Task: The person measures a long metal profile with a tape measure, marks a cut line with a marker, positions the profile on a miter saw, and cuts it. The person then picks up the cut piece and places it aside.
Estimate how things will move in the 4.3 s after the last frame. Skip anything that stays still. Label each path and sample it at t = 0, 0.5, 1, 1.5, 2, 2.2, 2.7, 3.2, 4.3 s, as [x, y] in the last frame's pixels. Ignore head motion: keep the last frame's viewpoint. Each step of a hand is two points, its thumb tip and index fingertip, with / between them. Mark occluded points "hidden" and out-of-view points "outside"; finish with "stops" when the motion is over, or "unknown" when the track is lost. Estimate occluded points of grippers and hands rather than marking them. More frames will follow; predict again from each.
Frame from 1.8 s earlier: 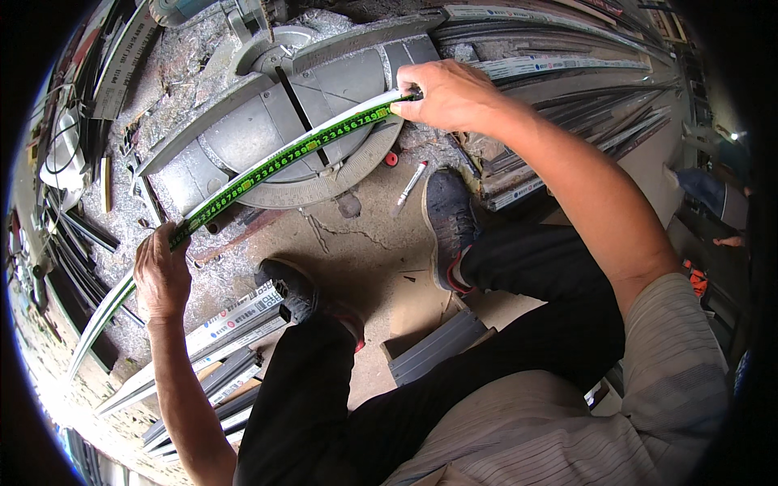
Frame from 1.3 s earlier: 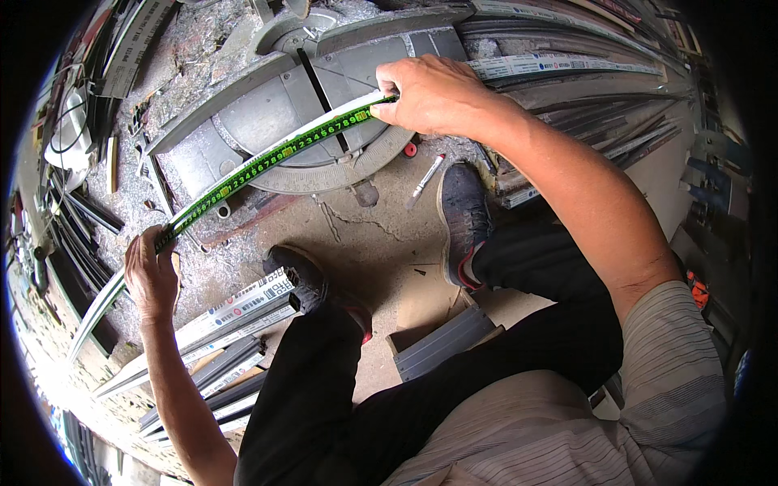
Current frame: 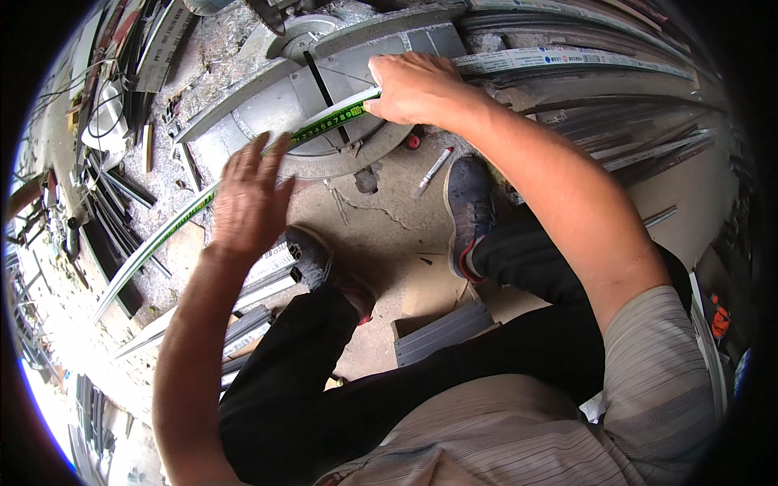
tape measure with green blade: [310, 130] [274, 153] [277, 155] stops
white marker with red end: [433, 171] [433, 171] [433, 171] [433, 171] [433, 171] [433, 171] [433, 171] [433, 171] [450, 141]
left hand: [290, 179]/[284, 133] [386, 163]/[358, 111] [391, 159]/[360, 109] [390, 155]/[358, 107] [388, 157]/[358, 105] [389, 157]/[360, 104] [391, 154]/[360, 102] [386, 156]/[358, 102] [383, 157]/[358, 102]
right hand: [372, 104]/[389, 82] [386, 103]/[386, 87] [368, 109]/[389, 87] [376, 106]/[391, 91] [372, 105]/[395, 84] [373, 104]/[397, 82] [371, 104]/[397, 82] [373, 91]/[400, 60] [432, 152]/[436, 158]

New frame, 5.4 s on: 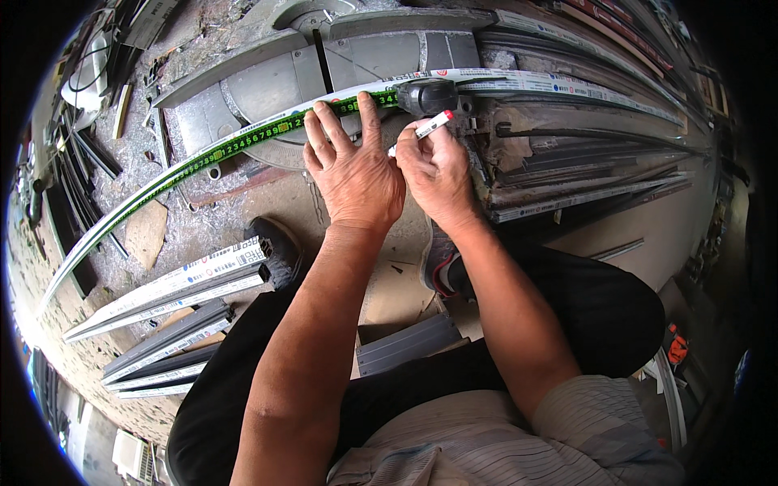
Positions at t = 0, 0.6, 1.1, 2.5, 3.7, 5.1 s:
white marker with red end: [427, 128] [459, 119] [454, 43] [395, 65] stops
right hand: [400, 138]/[403, 137] [436, 108]/[436, 127] [418, 46]/[421, 45] [373, 83]/[373, 72] stops

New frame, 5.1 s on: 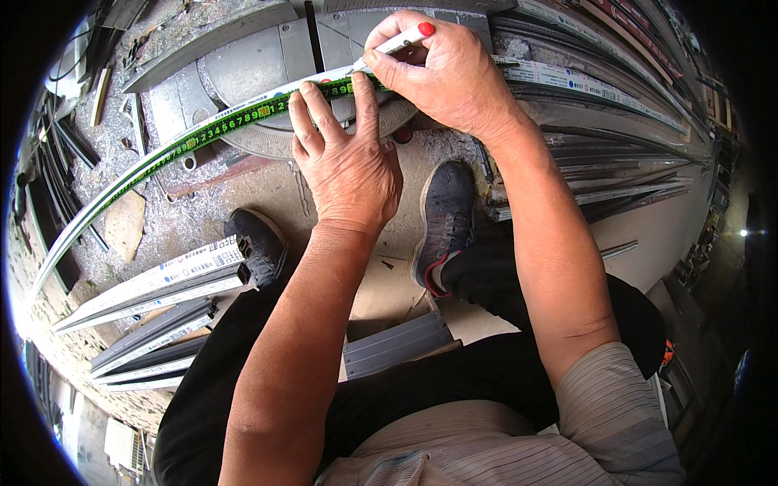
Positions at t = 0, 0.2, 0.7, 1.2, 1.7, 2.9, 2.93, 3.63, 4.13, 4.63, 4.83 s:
tape measure with green blade: [249, 115] [248, 115] [250, 115] [251, 115] [252, 115] [243, 120] [243, 118] [253, 193] [290, 224] [259, 224] [259, 224]
white marker with red end: [396, 43] [396, 42] [464, 45] [456, 115] [427, 124] hidden hidden hidden hidden hidden hidden
right hand: [369, 61]/[375, 52] [371, 56]/[376, 47] [423, 52]/[426, 45] [428, 119]/[432, 117] [394, 129]/[402, 135] [405, 94]/[447, 59] [392, 92]/[431, 52] [370, 167]/[386, 142] [346, 221]/[358, 194] [407, 153]/[420, 164] [510, 94]/[498, 105]

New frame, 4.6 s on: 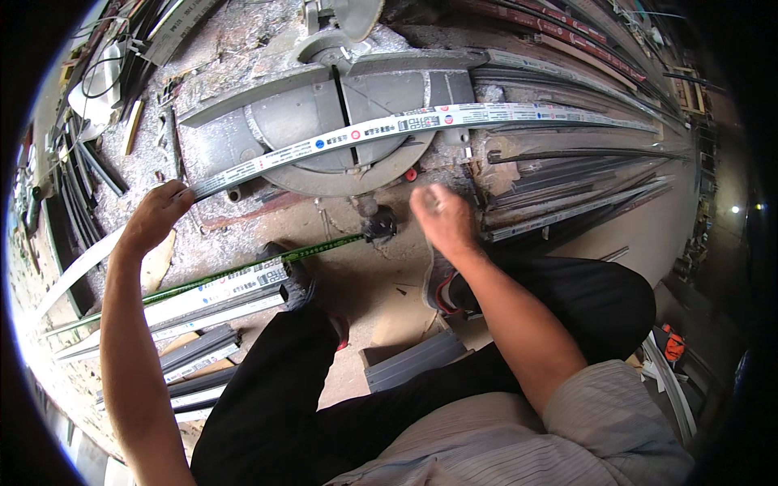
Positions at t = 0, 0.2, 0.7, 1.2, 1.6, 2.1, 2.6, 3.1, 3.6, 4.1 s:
long metal profile with white printed film: [328, 141] [332, 141] [334, 143] [328, 125] [315, 110] [309, 95] stops
left hand: [192, 193]/[187, 202] [192, 195]/[187, 203] [195, 193]/[186, 206] [186, 180]/[178, 193] [174, 165]/[168, 178] [167, 153]/[160, 168] [169, 148]/[164, 159] [202, 133]/[186, 150] stops
right hand: [415, 191]/[425, 201] [493, 134]/[485, 144] [498, 110]/[492, 120] [503, 90]/[501, 99] [502, 82]/[496, 90] [497, 73]/[494, 78] stops

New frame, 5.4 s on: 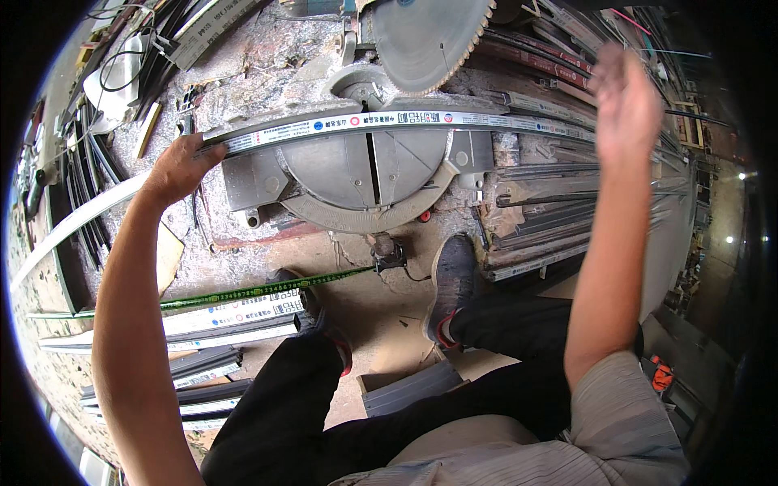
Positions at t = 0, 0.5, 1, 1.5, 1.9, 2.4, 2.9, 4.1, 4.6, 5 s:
miter saw head with teal handle: [425, 39] [448, 59] [486, 99] [471, 133] [468, 134] [473, 135] [475, 135] [475, 138] [481, 127] [477, 123]

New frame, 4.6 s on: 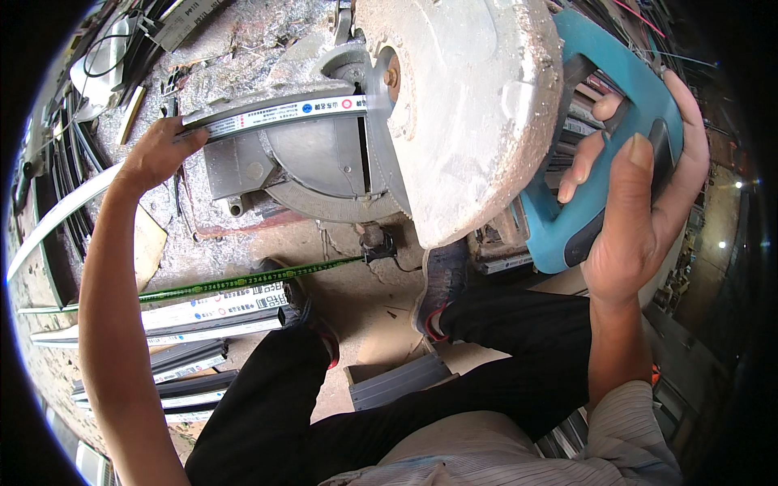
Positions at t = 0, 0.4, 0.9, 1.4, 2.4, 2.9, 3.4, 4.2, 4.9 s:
miter saw head with teal handle: [489, 115] [483, 111] [476, 118] [474, 119] [471, 122] [469, 124] [465, 128] [452, 135] [441, 141]
right hand: [638, 163]/[660, 80] [631, 165]/[659, 89] [615, 180]/[652, 108] [608, 180]/[648, 112] [601, 186]/[645, 120] [587, 186]/[641, 127] [572, 201]/[628, 145] [538, 217]/[596, 177] [507, 229]/[567, 202]

